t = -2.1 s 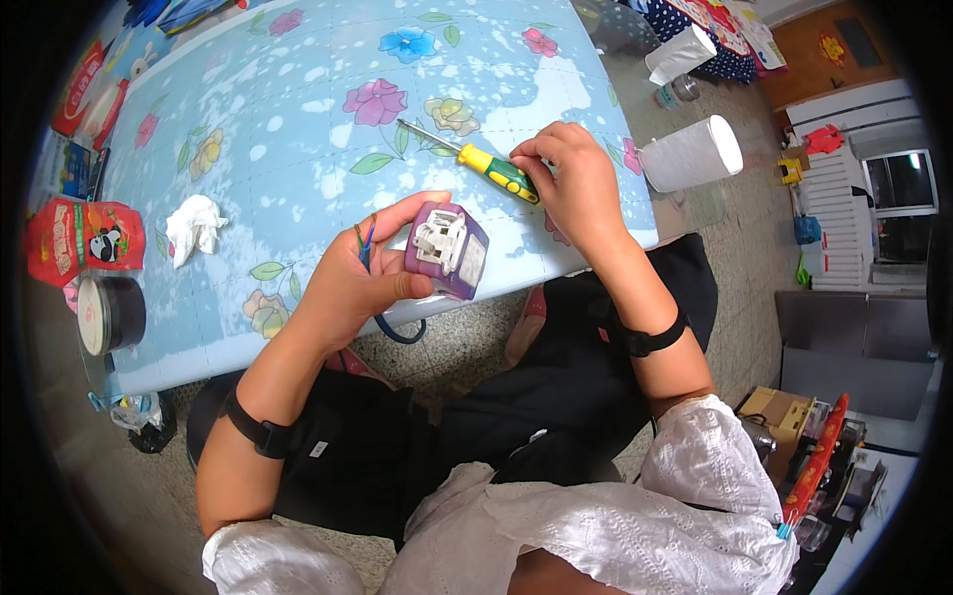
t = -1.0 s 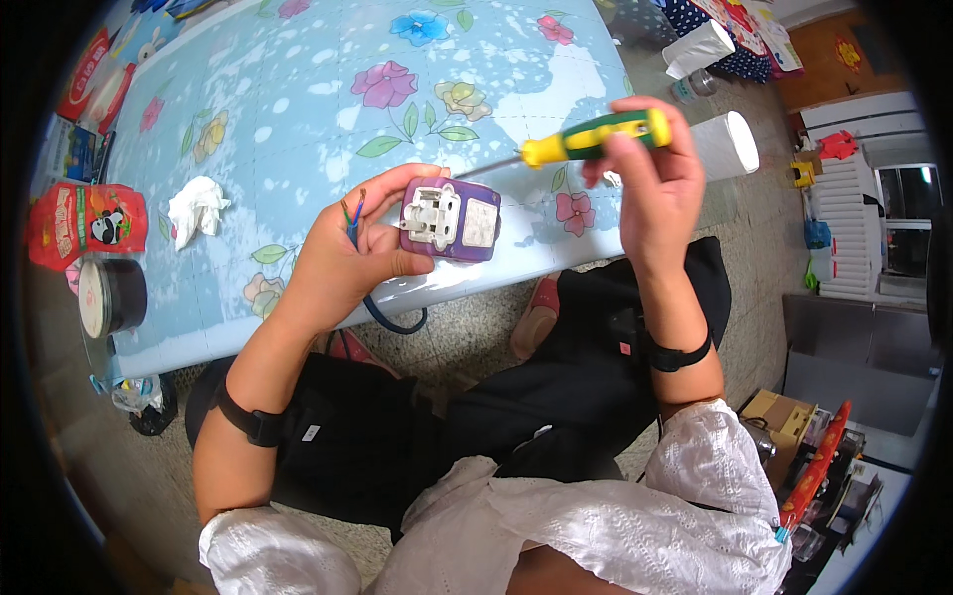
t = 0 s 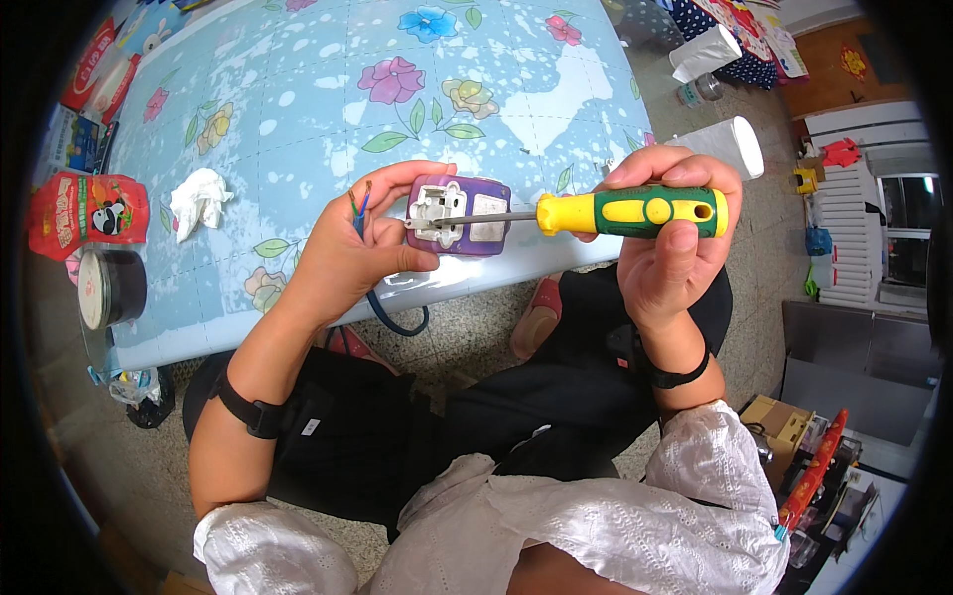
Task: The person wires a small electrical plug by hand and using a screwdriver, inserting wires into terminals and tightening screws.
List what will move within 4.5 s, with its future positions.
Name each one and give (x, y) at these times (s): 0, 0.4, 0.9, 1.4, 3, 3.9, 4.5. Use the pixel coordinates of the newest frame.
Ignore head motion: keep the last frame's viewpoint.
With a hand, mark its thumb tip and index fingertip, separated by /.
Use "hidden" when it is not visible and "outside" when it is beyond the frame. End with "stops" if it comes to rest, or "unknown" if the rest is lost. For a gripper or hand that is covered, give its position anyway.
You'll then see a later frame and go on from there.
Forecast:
yellow and green screwdriver: (581, 213) (574, 217) (578, 207) (582, 186) (570, 167) (572, 173) (519, 154)
blue cable with stripped wires: (357, 223) (357, 221) (369, 234) (377, 234) (370, 233) (369, 233) (365, 243)
right hand: (674, 226)/(678, 169) (638, 249)/(655, 178) (599, 239)/(649, 144) (610, 195)/(662, 103) (677, 194)/(661, 68) (680, 187)/(670, 98) (542, 176)/(582, 171)

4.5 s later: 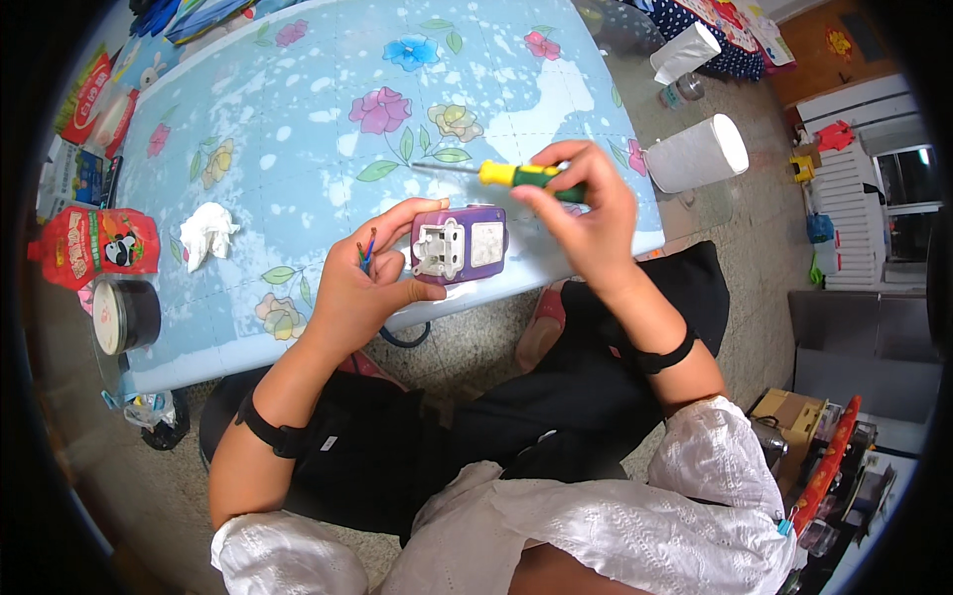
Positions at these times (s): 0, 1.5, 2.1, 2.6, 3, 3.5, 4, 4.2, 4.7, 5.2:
purple and white electrical plug: (459, 244) (470, 227) (470, 227) (470, 227) (470, 227) (470, 227) (470, 227) (470, 227) (470, 227) (465, 241)
blue cable with stripped wires: (365, 266) (454, 283) (490, 260) (472, 257) (478, 259) (468, 263) (479, 286) (484, 324) (406, 234) (350, 190)
left hand: (435, 296)/(433, 208) (459, 329)/(459, 197) (478, 300)/(491, 295) (463, 291)/(469, 292) (465, 292)/(470, 292) (449, 284)/(448, 285) (448, 305)/(447, 299) (444, 344)/(453, 346) (394, 254)/(399, 240) (350, 209)/(353, 190)
right hand: (525, 193)/(563, 185) (463, 294)/(464, 260) (519, 237)/(517, 224) (521, 247)/(514, 207) (535, 235)/(533, 223) (540, 229)/(538, 194) (531, 248)/(529, 244) (519, 273)/(518, 270) (485, 245)/(489, 192) (486, 274)/(472, 207)

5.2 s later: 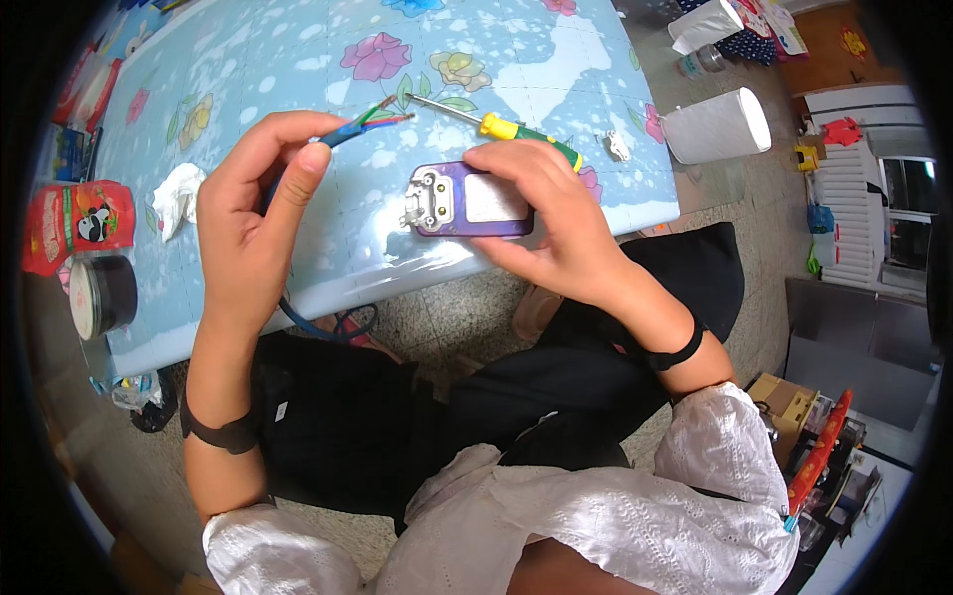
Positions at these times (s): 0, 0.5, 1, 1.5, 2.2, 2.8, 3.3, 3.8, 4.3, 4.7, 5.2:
purple and white electrical plug: (469, 199) (524, 156) (514, 178) (488, 191) (461, 200) (469, 195) (473, 180) (476, 200) (471, 188) (441, 198) (443, 197)
yellow and green screwdriver: (499, 128) (499, 128) (499, 128) (499, 128) (499, 128) (499, 128) (499, 128) (499, 128) (499, 128) (496, 130) (572, 92)
blue cable with stripped wires: (335, 138) (381, 183) (420, 202) (422, 201) (404, 210) (398, 197) (334, 171) (404, 200) (365, 165) (358, 178) (362, 183)
left hand: (334, 159)/(338, 139) (368, 188)/(371, 165) (363, 219)/(396, 182) (361, 236)/(383, 195) (359, 221)/(363, 195) (372, 224)/(367, 201) (378, 197)/(368, 169) (405, 217)/(419, 193) (417, 228)/(405, 132) (418, 244)/(409, 150) (422, 239)/(414, 151)
right hand: (490, 238)/(477, 162) (535, 205)/(549, 112) (535, 225)/(543, 133) (523, 232)/(519, 148) (499, 245)/(491, 150) (501, 243)/(496, 150) (500, 228)/(500, 138) (495, 245)/(491, 151) (477, 243)/(502, 147) (508, 183)/(527, 134) (602, 136)/(633, 95)

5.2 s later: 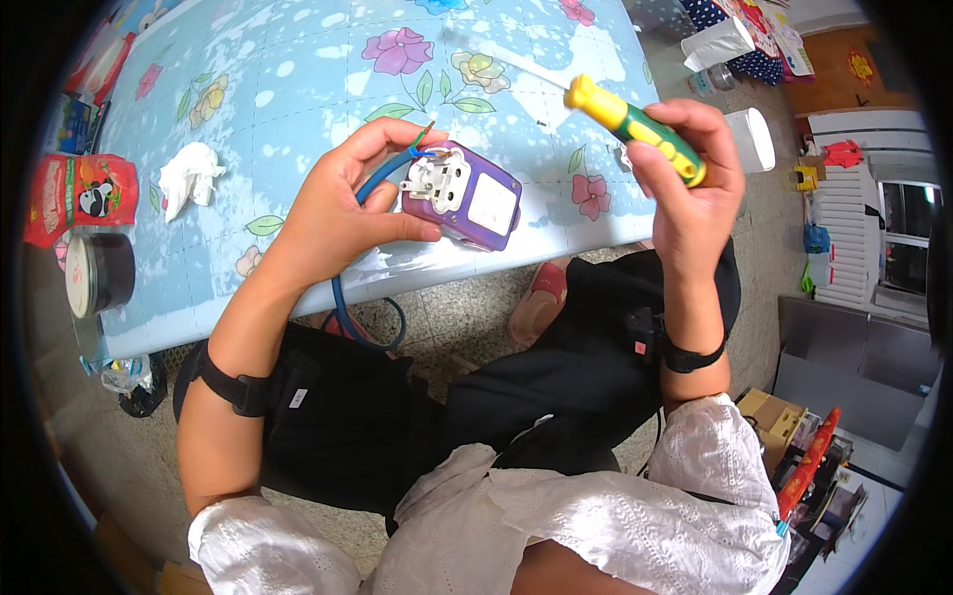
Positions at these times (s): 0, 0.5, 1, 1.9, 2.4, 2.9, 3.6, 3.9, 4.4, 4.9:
purple and white electrical plug: (462, 195) (462, 197) (470, 199) (471, 200) (470, 199) (470, 200) (469, 216) (468, 220) (471, 225) (472, 229)
yellow and green screwdriver: (596, 103) (582, 202) (581, 196) (577, 168) (574, 171) (578, 96) (496, 143) stops
blue cable with stripped wires: (378, 176) (377, 177) (385, 172) (389, 172) (386, 174) (386, 177) (400, 196) (406, 196) stops
left hand: (435, 236)/(433, 148) (431, 237)/(433, 148) (431, 248)/(437, 152) (438, 240)/(440, 154) (437, 239)/(439, 152) (440, 242)/(437, 152) (458, 267)/(450, 176) (464, 274)/(458, 178) (467, 273)/(464, 182) (463, 273)/(463, 184)
right hand: (620, 147)/(652, 110) (623, 216)/(655, 190) (606, 265)/(674, 164) (623, 169)/(640, 106) (609, 179)/(636, 78) (610, 118)/(626, 106) (489, 226)/(498, 207) (482, 236)/(487, 220) stops

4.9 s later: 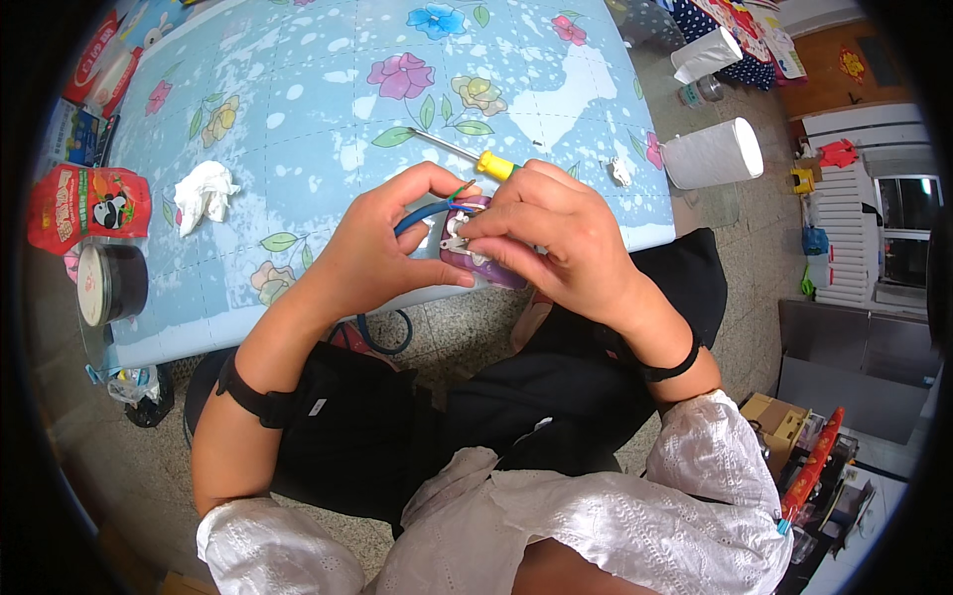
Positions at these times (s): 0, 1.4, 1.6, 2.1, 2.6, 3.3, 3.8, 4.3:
purple and white electrical plug: (475, 244) (494, 221) (512, 195) (524, 201) (516, 211) (511, 216) (502, 227) (503, 230)
blue cable with stripped wires: (418, 216) (403, 207) (423, 179) (438, 198) (444, 210) (452, 216) (452, 228) (450, 230)
left hand: (468, 285)/(466, 203) (460, 239)/(433, 178) (410, 183)/(414, 183) (407, 207)/(409, 182) (423, 222)/(420, 203) (419, 240)/(423, 214) (415, 249)/(420, 219) (422, 246)/(426, 216)
right hand: (488, 250)/(484, 238) (498, 269)/(500, 173) (517, 244)/(522, 149) (534, 238)/(544, 150) (525, 248)/(531, 161) (522, 250)/(525, 165) (515, 262)/(509, 177) (518, 264)/(509, 175)

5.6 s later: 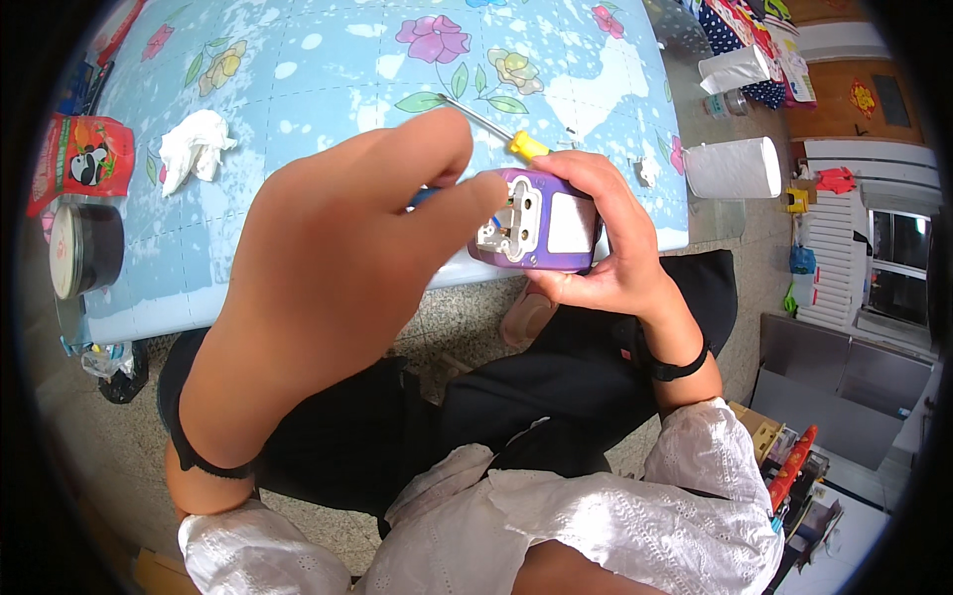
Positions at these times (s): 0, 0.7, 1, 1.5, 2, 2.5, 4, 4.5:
purple and white electrical plug: (536, 220) (501, 213) (487, 207) (442, 184) (444, 183) (441, 178) (441, 184) (445, 184)
yellow and green screwdriver: (526, 146) (526, 146) (527, 149) (632, 181) (621, 186) (609, 192) (602, 180) (596, 195)
blue cable with stripped wires: (424, 196) (445, 190) (438, 179) (369, 160) (370, 158) (363, 155) (368, 159) (371, 161)
left hand: (440, 210)/(466, 195) (496, 285)/(514, 159) (482, 257)/(506, 157) (424, 253)/(446, 137) stops
right hand: (535, 266)/(539, 165) (494, 281)/(521, 170) (559, 191)/(577, 156) (686, 198)/(674, 172) unknown

